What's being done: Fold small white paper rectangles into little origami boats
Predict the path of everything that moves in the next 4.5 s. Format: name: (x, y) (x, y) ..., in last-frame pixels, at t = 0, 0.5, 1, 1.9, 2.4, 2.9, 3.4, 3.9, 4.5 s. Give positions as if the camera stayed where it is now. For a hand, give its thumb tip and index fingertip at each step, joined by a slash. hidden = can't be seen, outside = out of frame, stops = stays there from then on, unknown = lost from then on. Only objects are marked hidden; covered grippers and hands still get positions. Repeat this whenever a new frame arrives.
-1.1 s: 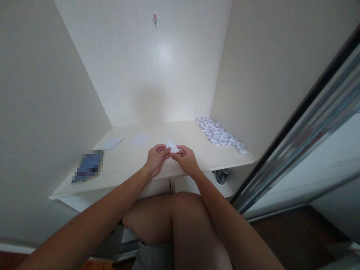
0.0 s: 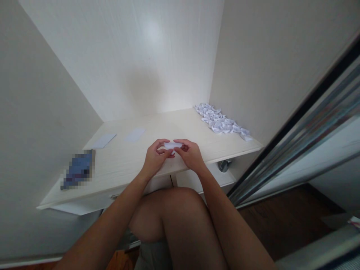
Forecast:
left hand: (175, 149)/(169, 142) (175, 149)/(170, 142) (175, 150)/(171, 147) (176, 151)/(172, 148) (174, 149)/(167, 141) (174, 150)/(168, 141) (173, 150)/(168, 142) (170, 147)/(165, 141) (176, 153)/(176, 148)
right hand: (175, 148)/(172, 141) (175, 148)/(173, 142) (173, 150)/(173, 147) (175, 149)/(174, 148) (174, 148)/(177, 147) (174, 149)/(176, 144) (176, 148)/(180, 143) stops

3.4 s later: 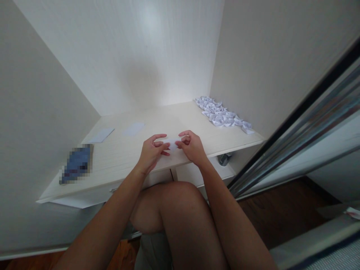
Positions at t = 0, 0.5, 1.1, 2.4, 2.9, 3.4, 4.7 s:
left hand: (173, 143)/(167, 135) (169, 141)/(164, 135) (176, 147)/(175, 142) (169, 140)/(167, 137) (172, 142)/(169, 139) (171, 145)/(170, 142) (173, 147)/(168, 144)
right hand: (176, 142)/(179, 136) (178, 138)/(183, 137) (180, 138)/(180, 137) (178, 133)/(177, 141) (173, 143)/(175, 146) (177, 145)/(177, 147) (175, 146)/(177, 149)

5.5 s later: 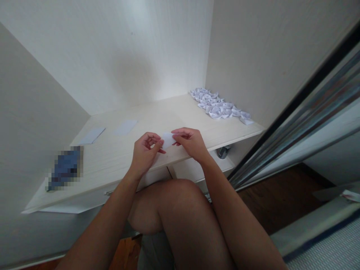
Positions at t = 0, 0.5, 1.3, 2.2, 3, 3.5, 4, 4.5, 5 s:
left hand: (165, 140)/(160, 140) (165, 140)/(161, 141) (165, 141)/(161, 142) (165, 141)/(161, 141) (164, 141)/(161, 139) (163, 143)/(162, 141) (161, 146)/(161, 143) (157, 143)/(157, 141) (158, 144)/(157, 142)
right hand: (172, 136)/(170, 133) (172, 136)/(172, 135) (172, 134)/(173, 135) (172, 137)/(172, 137) (172, 138)/(172, 138) (173, 137)/(173, 137) (171, 137)/(173, 138) (173, 142)/(170, 139) (170, 148)/(168, 142)

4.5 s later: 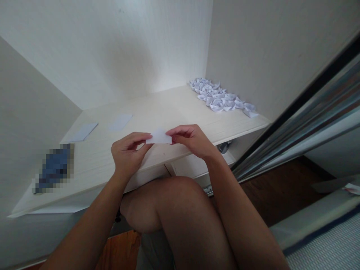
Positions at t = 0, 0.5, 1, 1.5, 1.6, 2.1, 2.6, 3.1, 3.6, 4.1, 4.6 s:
folded white paper: (160, 137) (159, 137) (162, 134) (160, 133) (161, 132) (160, 135) (163, 137) (162, 141) (159, 159) hidden hidden
left hand: (153, 139)/(152, 137) (154, 140)/(152, 138) (159, 142)/(157, 141) (156, 138)/(153, 136) (156, 137)/(153, 137) (157, 137)/(153, 136) (161, 141)/(156, 137) (163, 145)/(156, 139) (157, 164)/(133, 159) unknown
right hand: (171, 139)/(167, 134) (167, 145)/(165, 138) (168, 137)/(168, 138) (164, 134)/(168, 134) (164, 134)/(167, 132) (160, 137)/(163, 133) (161, 141)/(161, 138) (162, 146)/(163, 140) (181, 157)/(185, 145) unknown

